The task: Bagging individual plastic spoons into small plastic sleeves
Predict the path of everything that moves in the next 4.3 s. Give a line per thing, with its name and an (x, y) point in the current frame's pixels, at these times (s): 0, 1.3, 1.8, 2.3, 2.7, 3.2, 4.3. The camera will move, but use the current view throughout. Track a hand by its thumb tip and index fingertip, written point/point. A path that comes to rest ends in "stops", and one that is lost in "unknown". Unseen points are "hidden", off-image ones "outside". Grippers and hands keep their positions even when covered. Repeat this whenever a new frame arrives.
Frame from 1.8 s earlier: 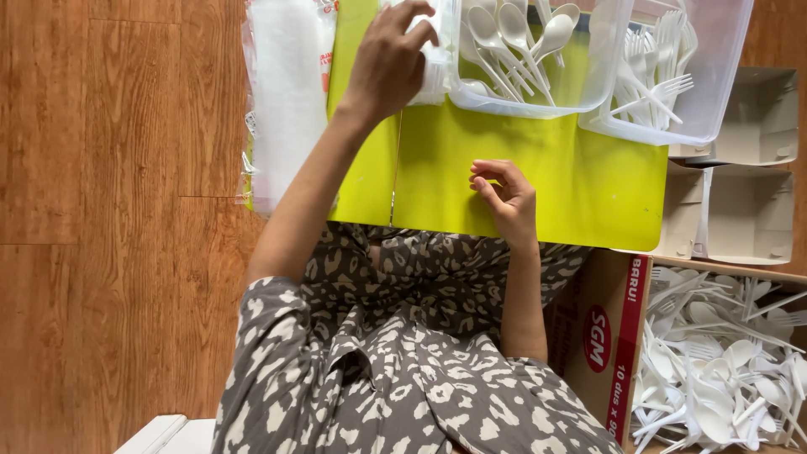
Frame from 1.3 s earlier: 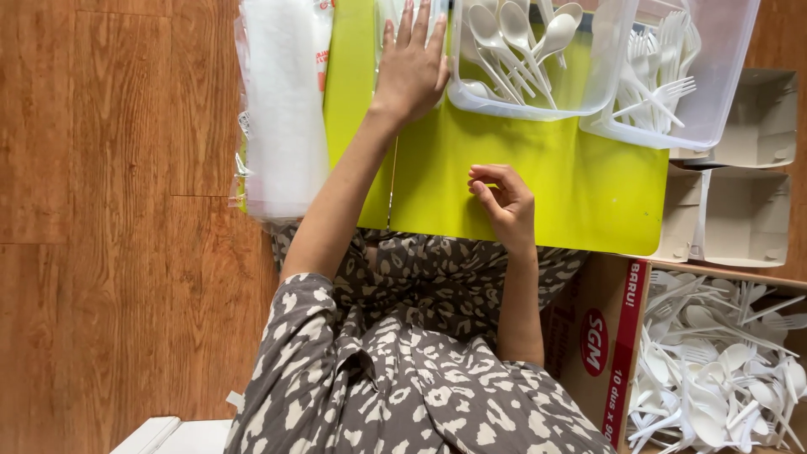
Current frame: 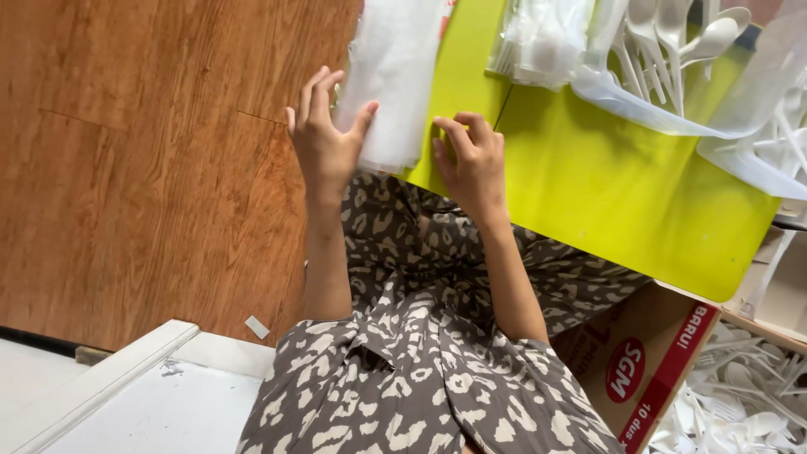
clear plastic sleeve: hidden (572, 226) (587, 215) (600, 209) (596, 215) (598, 214) (610, 199)
white plastic fork: hidden hidden hidden hidden (791, 196) (785, 193) (711, 152)
left hand: (375, 104)/(340, 76) (586, 156)/(586, 142) (616, 176)/(636, 153) (628, 178)/(629, 166) (631, 199)/(630, 178) (633, 198)/(633, 178) (686, 177)/(684, 93)
right hand: (439, 141)/(438, 124) (559, 293)/(559, 288) (796, 128)/outside unknown

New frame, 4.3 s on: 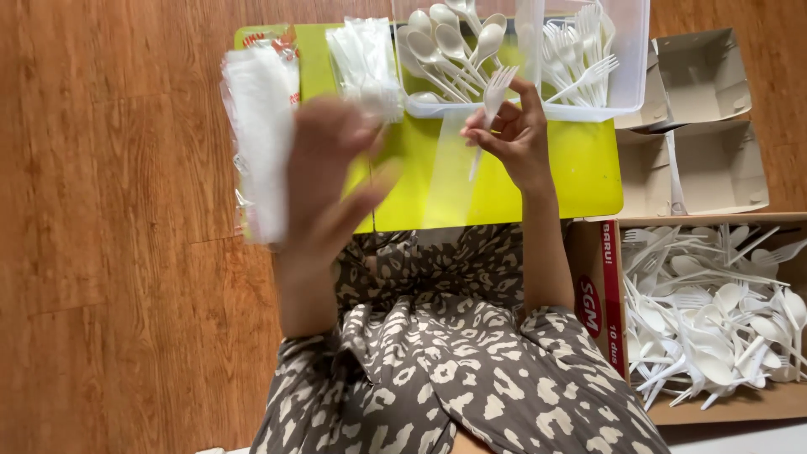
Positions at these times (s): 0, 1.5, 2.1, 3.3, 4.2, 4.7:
clear plastic sleeve: (450, 177) (421, 210) (410, 204) (425, 201) (425, 205) (454, 228)
white plastic fork: (489, 116) (441, 164) (432, 167) (440, 177) (449, 184) (470, 223)
white plastic spoon: hidden hidden hidden hidden (623, 138) (547, 154)
clear plastic tub of spoons: (467, 48) (467, 48) (468, 49) (474, 89) stops
left hand: (425, 147)/(400, 101) (433, 166)/(428, 158) (427, 166)/(417, 163) (431, 166)/(424, 161) (443, 175)/(435, 137) (463, 212)/(470, 173)
right hand: (467, 135)/(493, 88) (442, 119)/(441, 111) (438, 88)/(457, 100) (610, 49)/(598, 42) (611, 141)/(602, 134) (546, 160)/(533, 150)

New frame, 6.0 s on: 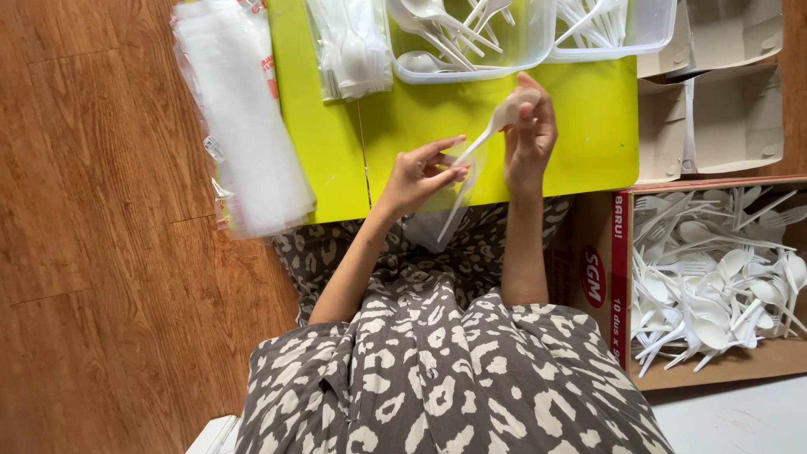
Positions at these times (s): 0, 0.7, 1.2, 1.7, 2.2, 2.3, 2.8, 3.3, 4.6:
clear plastic sleeve: (441, 204) (443, 212) (436, 216) (443, 192) (446, 194) (445, 195) (438, 196) (441, 191) (449, 188)
white plastic fork: (459, 202) (460, 207) (449, 210) (449, 203) (451, 207) (454, 206) (447, 206) (448, 201) (467, 162)
white plastic spoon: (489, 130) (444, 184) (438, 193) (437, 186) (439, 189) (440, 191) (433, 192) (437, 184) (439, 194)
left hand: (462, 174)/(463, 138) (466, 168)/(458, 150) (458, 165)/(448, 154) (459, 189)/(452, 182) (452, 195)/(453, 176) (453, 197)/(452, 179) (450, 197)/(439, 176) (453, 194)/(444, 168) (455, 214)/(451, 201)
right hand: (524, 108)/(518, 82) (462, 152)/(453, 137) (470, 191)/(480, 166) (460, 169)/(469, 157) (479, 196)/(464, 181) (486, 209)/(468, 191) (473, 230)/(461, 198) (468, 208)/(452, 188) (513, 104)/(488, 128)

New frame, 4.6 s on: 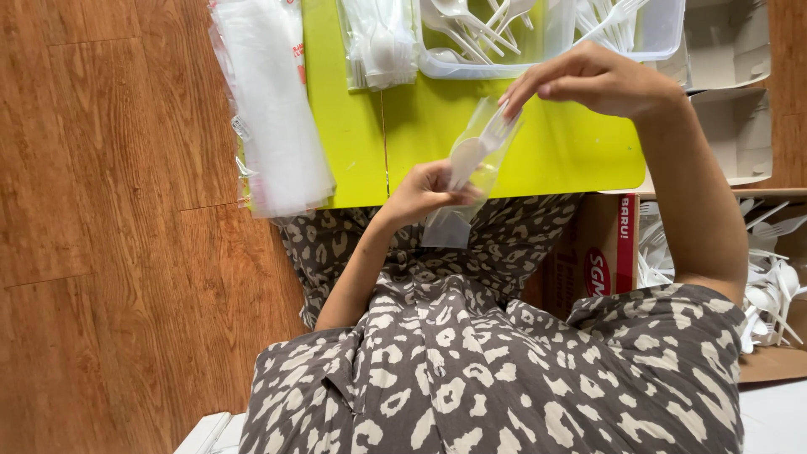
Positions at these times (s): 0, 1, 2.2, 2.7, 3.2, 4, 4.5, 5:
clear plastic sleeve: (467, 174) (465, 151) (462, 113) (453, 112) (456, 140) (446, 143) (447, 160) (446, 177)
white plastic fork: (485, 149) (472, 154) (475, 150) (461, 152) (455, 168) (465, 168) (455, 171) (454, 174)
white plastic spoon: (456, 179) (451, 174) (443, 154) (438, 143) (438, 168) (446, 170) (436, 169) (434, 174)
left hand: (468, 203)/(465, 191) (471, 181)/(466, 149) (462, 179)/(464, 165) (441, 148)/(437, 160) (418, 132)/(424, 148) (436, 148)/(444, 133) (430, 141)/(434, 128) (424, 148)/(437, 138)
right hand: (536, 89)/(510, 113) (497, 111)/(502, 110) (461, 141)/(467, 123) (459, 139)/(474, 122) (444, 175)/(459, 106) (459, 146)/(464, 136) (464, 138)/(470, 128) (469, 142)/(465, 146)

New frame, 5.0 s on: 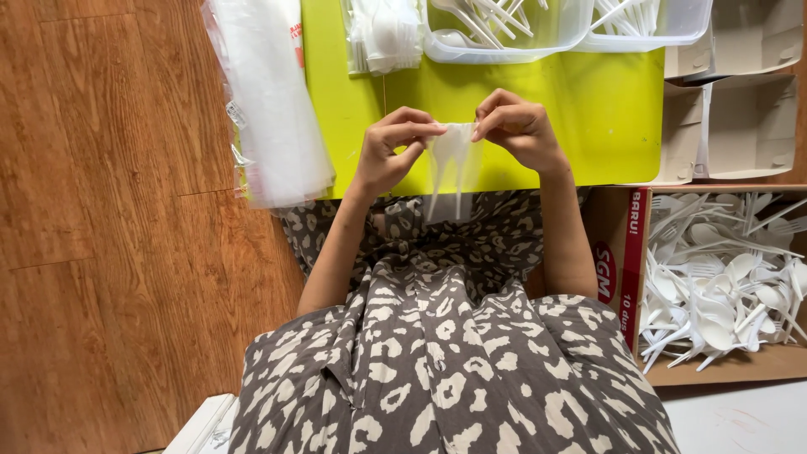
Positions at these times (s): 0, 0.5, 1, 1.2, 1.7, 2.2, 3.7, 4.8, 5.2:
clear plastic sleeve: (451, 170) (426, 170) (433, 158) (429, 161) (391, 143) (385, 12) stops
white plastic fork: (460, 166) (438, 165) (443, 155) (441, 157) (393, 138) hidden hidden hidden hidden
white plastic spoon: (439, 166) (419, 163) (423, 154) (419, 156) (382, 136) hidden hidden hidden hidden
left hand: (429, 138)/(443, 129) (419, 135)/(411, 107) (420, 146)/(408, 108) (417, 157)/(407, 123) (375, 148)/(365, 124) (371, 12)/(369, 25) (418, 7)/outside (419, 7)/outside outside
right hand: (477, 133)/(473, 138) (462, 135)/(458, 130) (442, 154)/(456, 98) (442, 152)/(448, 118) (450, 146)/(456, 111) (453, 142)/(454, 122) (393, 124)/(404, 71) (395, 125)/(400, 75) (393, 125)/(396, 72)

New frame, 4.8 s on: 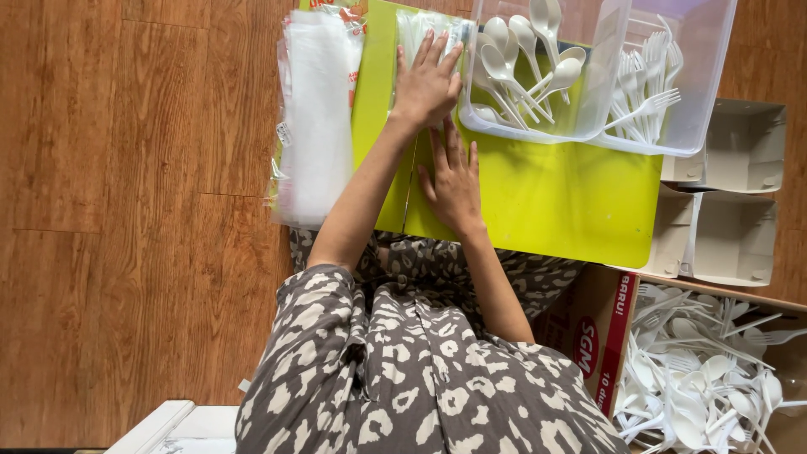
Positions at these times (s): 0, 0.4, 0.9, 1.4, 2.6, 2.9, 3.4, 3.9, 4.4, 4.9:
clear plastic sleeve: hidden hidden hidden hidden (507, 256) (535, 237) (513, 214) (507, 202) (498, 211) (497, 216)
white plastic fork: (644, 110) (644, 110) (644, 110) (644, 110) (644, 110) (644, 110) (639, 111) (673, 88) (658, 136) (574, 154)
left hand: (460, 74)/(461, 41) (456, 34)/(452, 15) (323, 103)/(312, 71) (291, 172)/(270, 152) (508, 253)/(537, 216) (503, 200)/(515, 177) (507, 190)/(516, 162) (504, 184)/(513, 158) (502, 193)/(513, 178) (503, 196)/(513, 185)
right hand: (419, 166)/(432, 125) (417, 165)/(430, 121) (409, 176)/(412, 141) (325, 216)/(314, 177) (534, 223)/(555, 239) (546, 253)/(567, 222) (641, 104)/(643, 110) (651, 97)/(649, 97) (631, 141)/(683, 137) (557, 160)/(579, 139)

